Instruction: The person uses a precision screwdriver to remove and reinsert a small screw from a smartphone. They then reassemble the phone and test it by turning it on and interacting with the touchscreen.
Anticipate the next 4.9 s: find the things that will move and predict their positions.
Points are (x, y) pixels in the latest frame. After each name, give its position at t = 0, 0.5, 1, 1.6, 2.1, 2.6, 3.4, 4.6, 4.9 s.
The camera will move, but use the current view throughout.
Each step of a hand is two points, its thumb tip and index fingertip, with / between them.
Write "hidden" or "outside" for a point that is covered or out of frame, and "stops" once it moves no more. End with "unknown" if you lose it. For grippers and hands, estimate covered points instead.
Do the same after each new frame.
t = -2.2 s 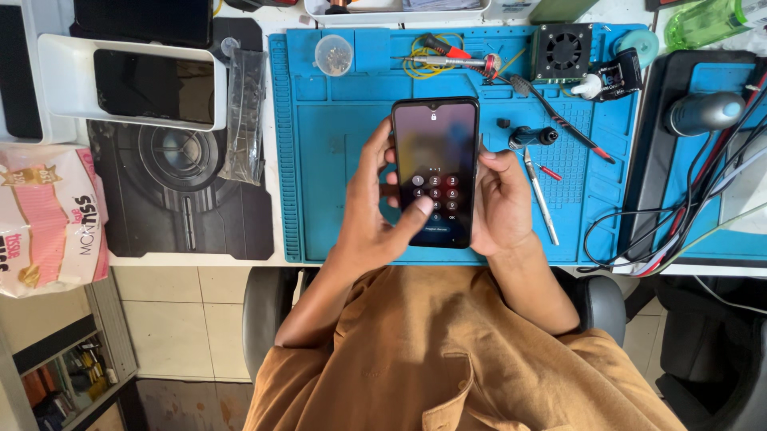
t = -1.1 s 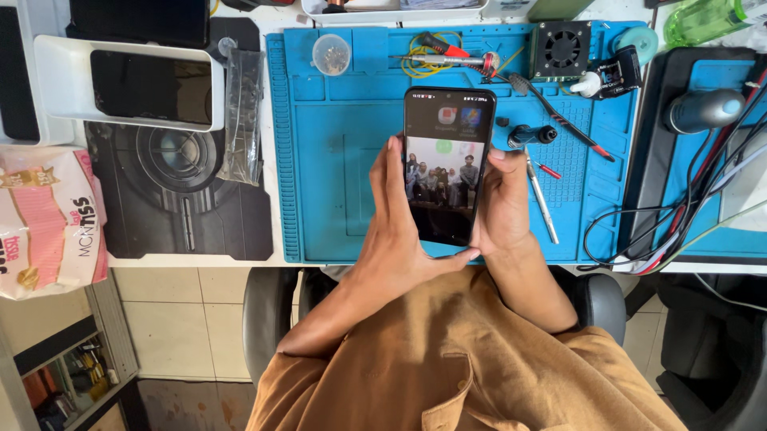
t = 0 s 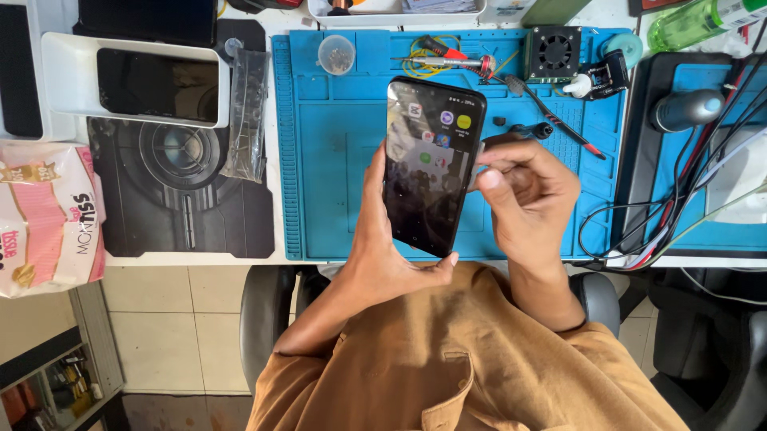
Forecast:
black smartphone with lit screen: (431, 165) (436, 171) (437, 170) (441, 176) (442, 177) stops
left hand: (455, 256)/(380, 142) (452, 266)/(390, 144) (453, 265)/(387, 144) (454, 272)/(397, 147) stops
right hand: (486, 169)/(484, 157) (478, 163)/(481, 161) (516, 163)/(494, 106) (486, 166)/(476, 102) (492, 167)/(480, 100) (491, 168)/(474, 115) (491, 168)/(476, 113) (493, 170)/(476, 117) (494, 171)/(478, 122)

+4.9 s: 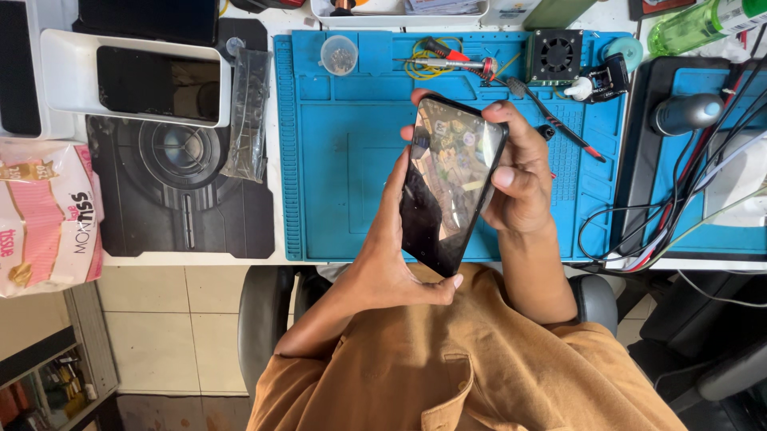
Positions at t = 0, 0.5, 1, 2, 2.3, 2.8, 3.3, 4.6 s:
left hand: (459, 278)/(404, 147) (459, 278)/(402, 148) (458, 278)/(403, 146) (456, 277)/(397, 149) (457, 275)/(395, 147) (464, 276)/(392, 151) (468, 257)/(386, 156) (476, 255)/(394, 159)
right hand: (500, 173)/(484, 123) (498, 174)/(482, 123) (493, 185)/(481, 112) (481, 193)/(496, 124) (487, 182)/(508, 170) (494, 195)/(487, 177) (502, 183)/(494, 188) (507, 187)/(504, 181)

